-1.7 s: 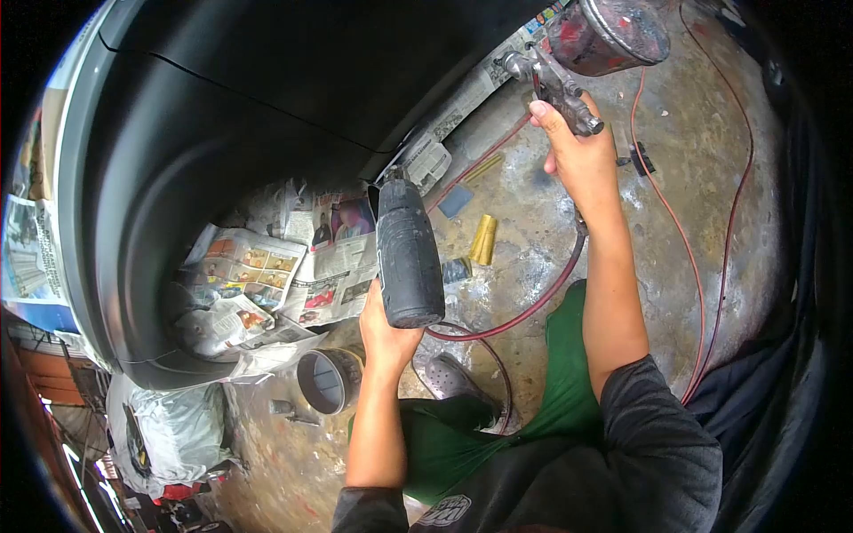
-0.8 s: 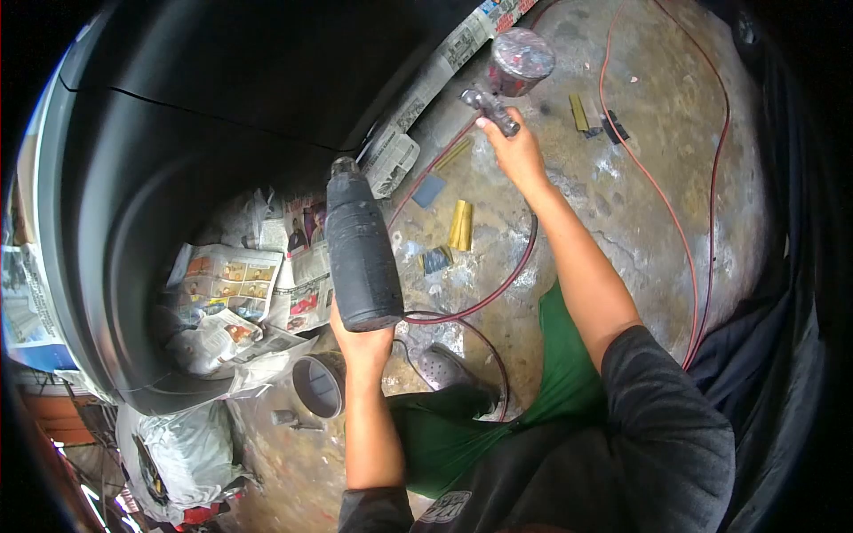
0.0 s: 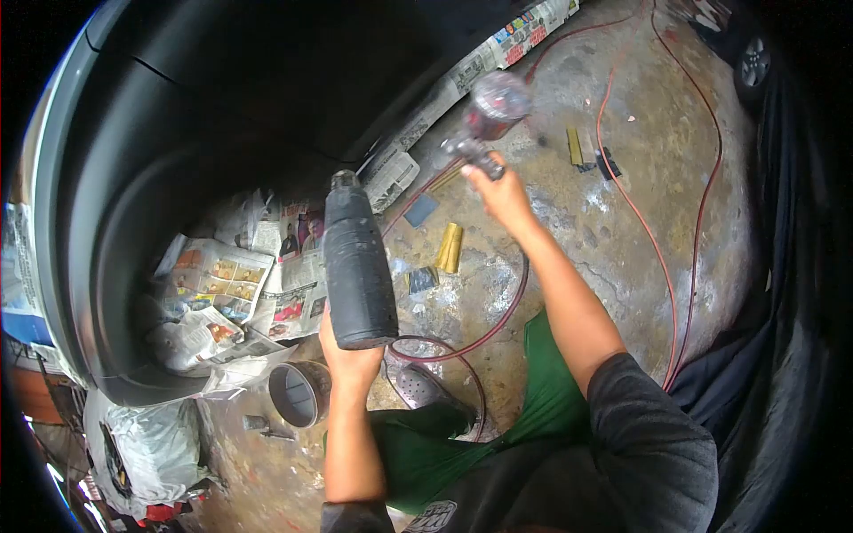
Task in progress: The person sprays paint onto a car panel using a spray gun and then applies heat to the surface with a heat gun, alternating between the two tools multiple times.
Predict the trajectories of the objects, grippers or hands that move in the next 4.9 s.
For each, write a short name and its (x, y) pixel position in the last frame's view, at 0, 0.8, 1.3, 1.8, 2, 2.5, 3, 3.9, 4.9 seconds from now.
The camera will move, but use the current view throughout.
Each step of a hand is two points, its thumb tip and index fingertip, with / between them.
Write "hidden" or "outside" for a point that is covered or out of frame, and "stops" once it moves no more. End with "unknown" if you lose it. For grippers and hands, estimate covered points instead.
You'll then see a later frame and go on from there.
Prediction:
paint spray gun with metal cup: (484, 127) (448, 143) (541, 96) (499, 100) (558, 79) (448, 91) (532, 17) (354, 64) (260, 80)
dark grey heat gun: (357, 264) (342, 258) (361, 261) (367, 260) (385, 252) (391, 230) (415, 210) (373, 232) (363, 235)
left hand: (383, 315)/(358, 282) (372, 308)/(346, 285) (381, 312)/(360, 280) (390, 314)/(371, 283) (402, 309)/(379, 279) (402, 279)/(375, 263) (414, 263)/(394, 245) (374, 283)/(358, 268) (366, 284)/(345, 271)
right hand: (465, 169)/(474, 164) (440, 200)/(448, 184) (506, 136)/(513, 138) (482, 156)/(489, 154) (523, 126)/(531, 128) (427, 172)/(432, 155) (506, 87)/(516, 83) (342, 166)/(366, 151) (260, 190)/(287, 161)

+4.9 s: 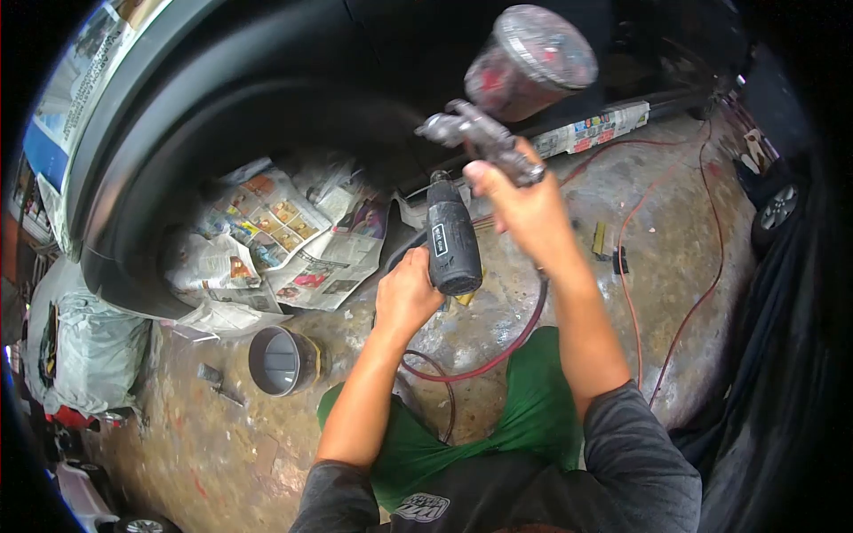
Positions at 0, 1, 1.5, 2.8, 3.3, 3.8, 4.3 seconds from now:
paint spray gun with metal cup: (504, 101) (512, 59) (688, 53) outside outside (181, 31) (651, 21)
dark grey heat gun: (452, 237) (448, 244) (468, 247) (452, 242) (447, 246) (420, 239) (444, 241)
left hand: (437, 276)/(424, 259) (437, 289)/(420, 270) (450, 294)/(439, 273) (437, 294)/(422, 272) (433, 296)/(419, 277) (413, 291)/(396, 271) (435, 297)/(419, 271)
right hand: (469, 166)/(478, 158) (474, 116)/(484, 116) (645, 62)/(638, 74) outside/(612, 1) outside (165, 59)/(205, 67) (626, 32)/(625, 54)

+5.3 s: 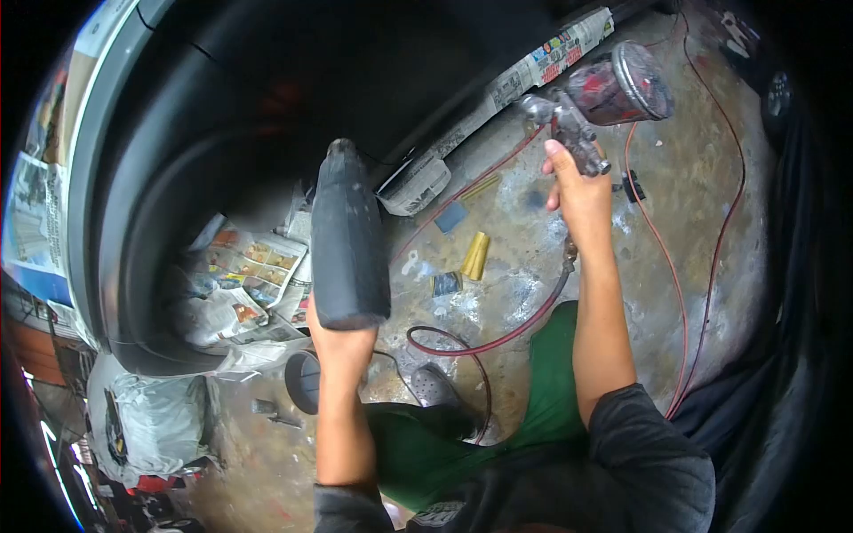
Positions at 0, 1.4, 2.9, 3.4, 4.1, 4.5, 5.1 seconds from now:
paint spray gun with metal cup: (589, 107) (477, 173) (176, 265) (126, 269) (95, 301) (90, 345) hidden
dark grey heat gun: (348, 240) (223, 200) (125, 393) (133, 410) (97, 420) (105, 442) (43, 343)
left hand: (372, 296)/(346, 262) (283, 247)/(260, 234) (144, 443)/(140, 423) (144, 464)/(150, 443) (111, 455)/(109, 452) (117, 472)/(117, 470) (46, 408)/(55, 386)
right hand: (548, 142)/(552, 146) (451, 230)/(457, 224) (158, 327)/(187, 308) (114, 338)/(143, 320) (97, 367)/(117, 348) (97, 400)/(109, 378) unknown

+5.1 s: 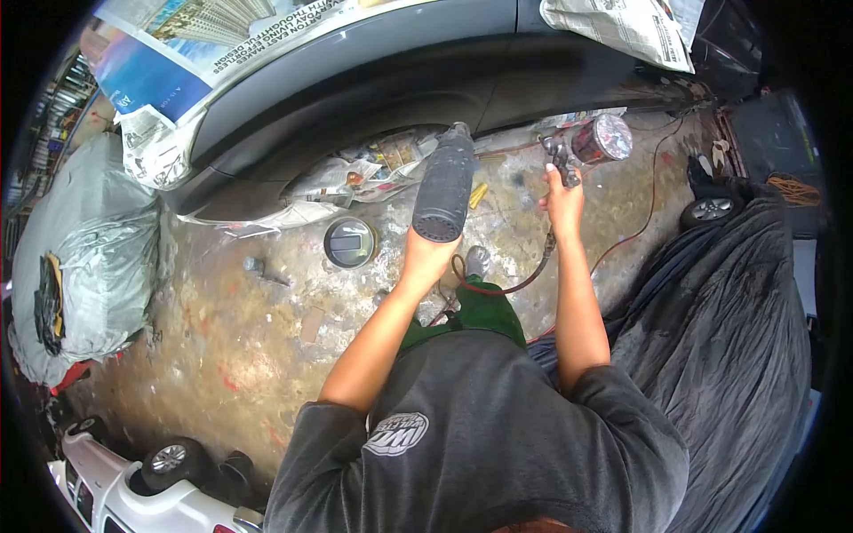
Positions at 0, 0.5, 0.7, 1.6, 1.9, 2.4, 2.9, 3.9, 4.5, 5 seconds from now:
paint spray gun with metal cup: (580, 147) (378, 137) (290, 169) (589, 105) (491, 89) (226, 167) (412, 108) (313, 198) (533, 174) (504, 183)
dark grey heat gun: (445, 184) (282, 256) (258, 286) (416, 186) (298, 240) (260, 318) (317, 248) (280, 290) (415, 212) (359, 239)
left hand: (460, 227)/(449, 214) (313, 281)/(311, 277) (294, 303)/(290, 301) (436, 233)/(418, 209) (328, 270)/(324, 267) (291, 337)/(288, 336) (345, 280)/(339, 275) (314, 311)/(313, 308) (430, 250)/(418, 236) (379, 275)/(375, 271)
right hand: (547, 166)/(551, 171) (360, 184)/(376, 173) (286, 219)/(307, 195) (554, 121)/(560, 129) (454, 118)/(468, 122) (225, 215)/(244, 189) (387, 159)/(407, 151) (327, 238)/(336, 220) (505, 187)/(506, 190) (474, 202)/(481, 202)

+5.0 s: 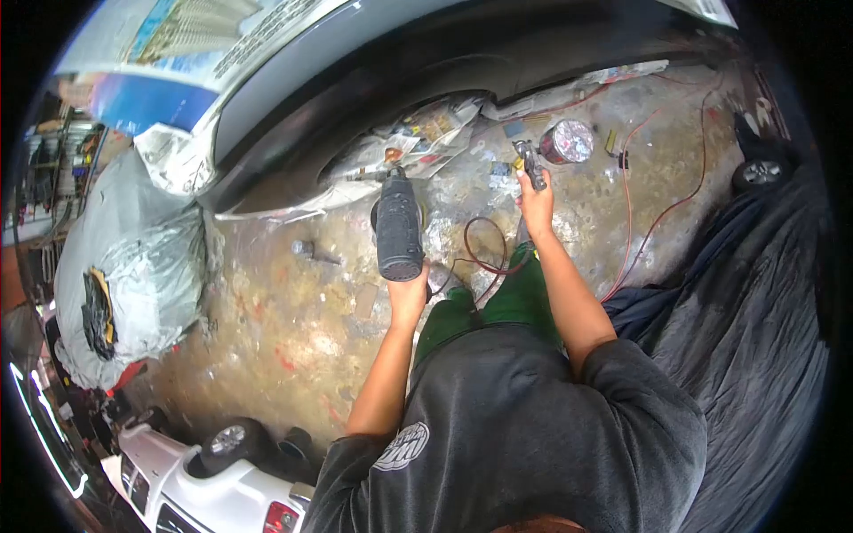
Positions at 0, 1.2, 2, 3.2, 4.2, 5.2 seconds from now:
paint spray gun with metal cup: (550, 151) (326, 222) (284, 204) (573, 92) (575, 144) (583, 143)
dark grey heat gun: (399, 224) (300, 292) (290, 285) (389, 203) (451, 206) (524, 144)
left hand: (423, 260)/(419, 255) (330, 305)/(327, 300) (317, 297)/(314, 292) (415, 242)/(403, 232) (469, 258)/(467, 242) (526, 175)/(519, 159)
right hand: (520, 174)/(527, 173) (337, 253)/(339, 232) (284, 257)/(298, 233) (525, 121)/(541, 122) (555, 144)/(549, 149) (570, 150)/(567, 154)

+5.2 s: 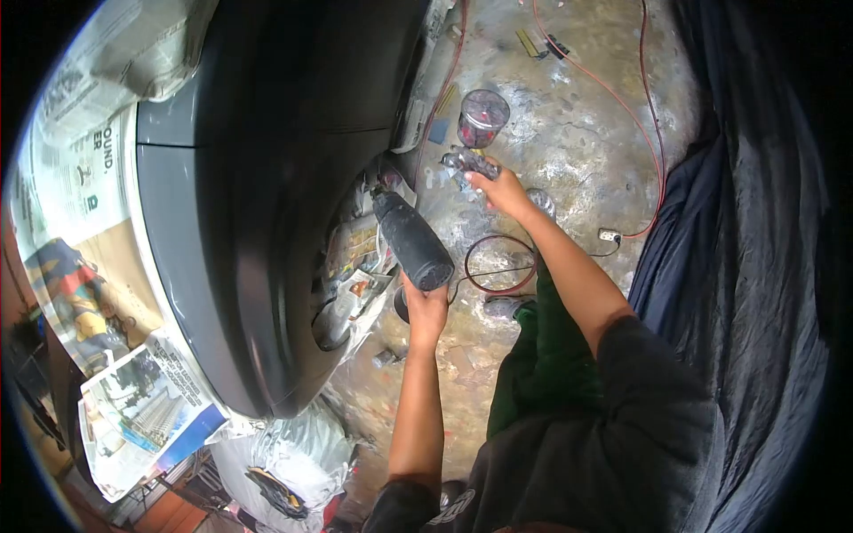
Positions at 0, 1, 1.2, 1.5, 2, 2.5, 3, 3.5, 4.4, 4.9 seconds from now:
paint spray gun with metal cup: (476, 139) (494, 68) (527, 43) (489, 64) outside (401, 73) (370, 117) outside (264, 402) (335, 295)
dark grey heat gun: (411, 240) (438, 161) (444, 156) (437, 177) (432, 171) (414, 252) (389, 296) (361, 247) (373, 406) (357, 392)
left hand: (440, 275)/(421, 259) (474, 196)/(444, 181) (482, 197)/(451, 178) (468, 230)/(448, 209) (466, 223)/(441, 197) (453, 300)/(427, 277) (437, 336)/(405, 315) (415, 299)/(382, 270) (416, 422)/(408, 411) (394, 419)/(387, 401)
right hand: (467, 173)/(475, 167) (493, 103)/(502, 96) (510, 78)/(520, 78) (502, 110)/(505, 100) (496, 47)/(510, 38) (437, 137)/(449, 105) (390, 208)/(409, 171) (418, 57)/(441, 37) (301, 437)/(297, 407) (354, 335)/(367, 319)

